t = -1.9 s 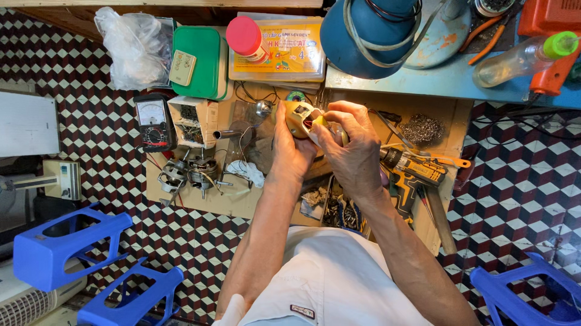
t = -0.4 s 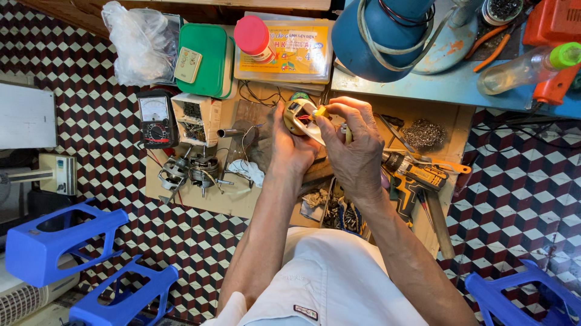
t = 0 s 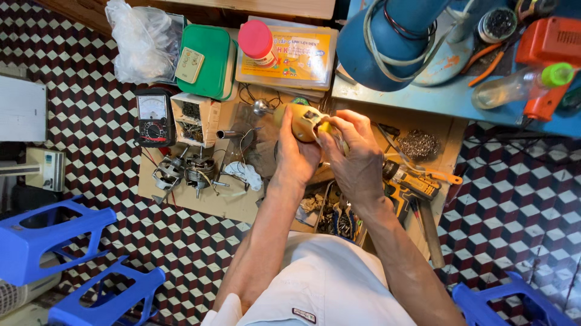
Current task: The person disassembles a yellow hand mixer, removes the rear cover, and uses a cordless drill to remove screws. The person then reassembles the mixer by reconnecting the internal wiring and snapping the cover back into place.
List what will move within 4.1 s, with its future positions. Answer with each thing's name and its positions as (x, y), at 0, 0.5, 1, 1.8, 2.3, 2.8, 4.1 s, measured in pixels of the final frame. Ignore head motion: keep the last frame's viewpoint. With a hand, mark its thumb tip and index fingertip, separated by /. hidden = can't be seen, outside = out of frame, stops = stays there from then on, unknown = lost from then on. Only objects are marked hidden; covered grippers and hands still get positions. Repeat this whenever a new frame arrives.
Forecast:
yellow hand mixer body with metal shaft: (292, 118) (274, 110) (263, 111) (251, 121) (281, 158) (278, 133) (273, 132)
yellow mixer handle housing: (323, 129) (305, 140) (298, 156) (305, 162) (322, 194) (312, 168) (292, 165)
left hand: (285, 108)/(308, 107) (273, 107)/(291, 108) (259, 104)/(281, 106) (251, 128)/(280, 119) (295, 171)/(295, 159) (287, 134)/(290, 141) (254, 125)/(276, 126)
right hand: (323, 134)/(334, 115) (292, 151)/(308, 128) (288, 164)/(301, 141) (300, 172)/(315, 151) (317, 206)/(325, 182) (309, 182)/(317, 161) (289, 179)/(305, 156)

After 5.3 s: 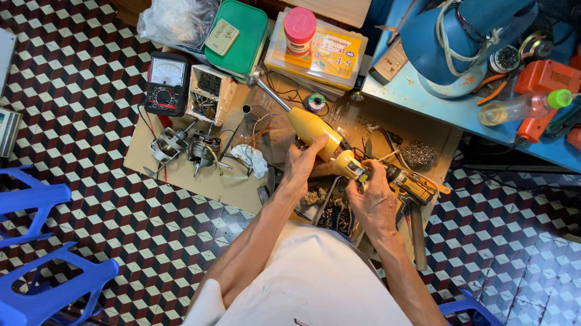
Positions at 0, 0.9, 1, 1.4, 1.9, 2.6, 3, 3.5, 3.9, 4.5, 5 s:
yellow mixer handle housing: (352, 166) (350, 169) (348, 170) (339, 176) (345, 176) (343, 172) stops
white oval rear cover: hidden hidden hidden (380, 197) (381, 208) (379, 217) stops
left hand: (323, 139)/(321, 139) (312, 151)/(310, 121) (316, 172)/(308, 163) (326, 163)/(338, 167) (322, 157)/(347, 164) (316, 156)/(343, 160) stops
right hand: (353, 180)/(369, 161) (351, 182)/(364, 163) (347, 184)/(363, 163) (364, 186)/(371, 177) (391, 178)/(384, 179) (381, 185)/(379, 185) (378, 185)/(378, 186) stops

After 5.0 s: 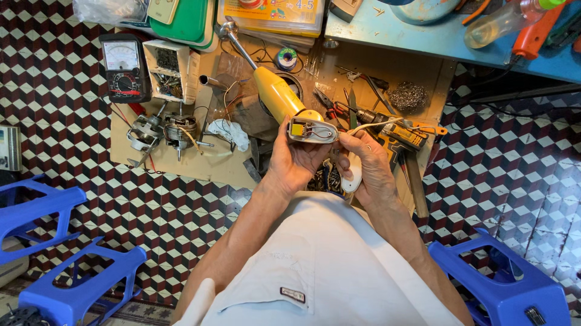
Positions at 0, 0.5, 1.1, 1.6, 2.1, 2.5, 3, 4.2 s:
yellow mixer handle housing: (312, 129) (317, 126) (320, 130) (313, 130) (316, 130) (320, 130) (324, 127) (321, 132)
white oval rear cover: (352, 173) (355, 167) hidden hidden hidden hidden hidden (357, 127)
right hand: (348, 138)/(347, 138) (355, 131)/(350, 135) (357, 134)/(355, 140) (313, 138)/(319, 121) (323, 130)/(326, 116) (331, 125)/(332, 117) (342, 114)/(340, 111) (329, 120)/(329, 117)

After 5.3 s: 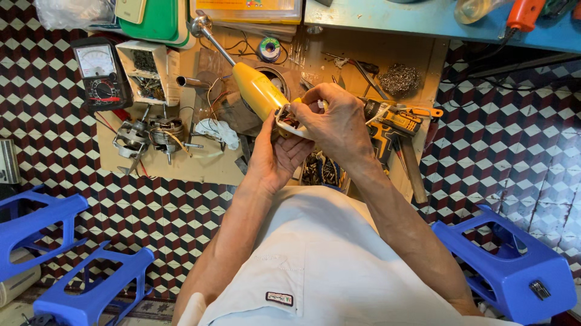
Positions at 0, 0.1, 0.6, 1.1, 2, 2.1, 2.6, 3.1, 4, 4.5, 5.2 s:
white oval rear cover: (321, 106) (321, 105) (308, 108) (322, 115) (331, 125) (328, 127) (326, 129) (328, 129) (327, 131) stops
left hand: (271, 113)/(297, 117) (271, 113)/(296, 117) (271, 116)/(297, 116) (274, 117)/(298, 118) (274, 118)/(301, 122) (274, 118)/(303, 122) (275, 116)/(304, 117) (282, 116)/(306, 116) (285, 121)/(306, 117) (278, 120)/(307, 117) (280, 120)/(307, 116)
right hand: (295, 106)/(307, 102) (296, 107)/(307, 104) (285, 116)/(299, 111) (293, 118)/(304, 111) (304, 122)/(312, 116) (301, 127)/(309, 118) (298, 128)/(309, 118) (303, 128)/(312, 120) (299, 131)/(310, 122) stops

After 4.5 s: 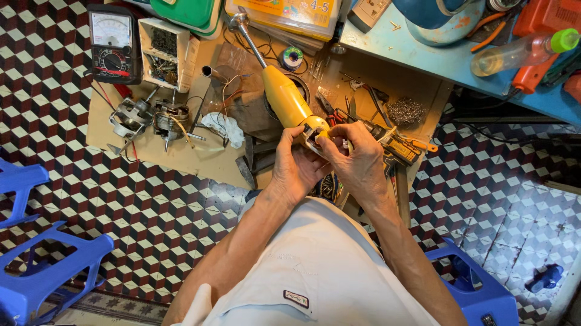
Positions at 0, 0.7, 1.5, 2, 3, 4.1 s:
yellow mixer handle housing: (317, 134) (317, 133) (320, 128) (330, 138) (332, 136) (337, 130)
white oval rear cover: (348, 146) (345, 146) (379, 150) (396, 152) (340, 141) (348, 138)
left hand: (299, 125)/(325, 128) (300, 126)/(324, 127) (306, 123)/(322, 125) (322, 130)/(329, 127) (314, 129)/(324, 125) (328, 133)/(329, 124)
right hand: (321, 141)/(333, 134) (320, 140)/(333, 132) (318, 137)/(328, 129) (395, 138)/(384, 142) (330, 153)/(346, 123) (341, 153)/(357, 127)

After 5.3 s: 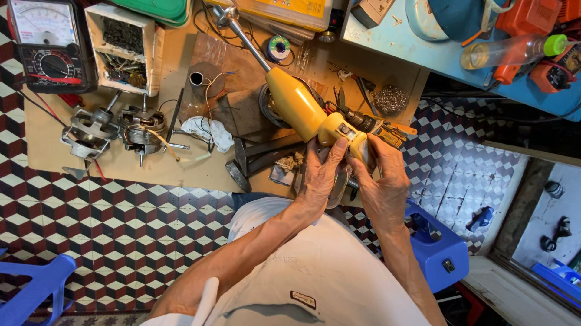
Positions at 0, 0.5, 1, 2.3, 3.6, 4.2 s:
yellow mixer handle housing: (347, 138) (348, 133) (351, 128) (368, 107) (369, 118) (366, 123)
white oval rear cover: (361, 148) (362, 145) (365, 131) (377, 94) (378, 115) (377, 121)
left hand: (340, 143)/(330, 128) (342, 138)/(338, 129) (337, 130)/(344, 128) (363, 119)/(363, 89) (362, 134)/(354, 104) (364, 139)/(353, 109)
right hand: (352, 161)/(370, 135) (347, 157)/(369, 132) (350, 153)/(369, 118) (397, 114)/(393, 114) (380, 132)/(377, 107) (377, 138)/(373, 112)

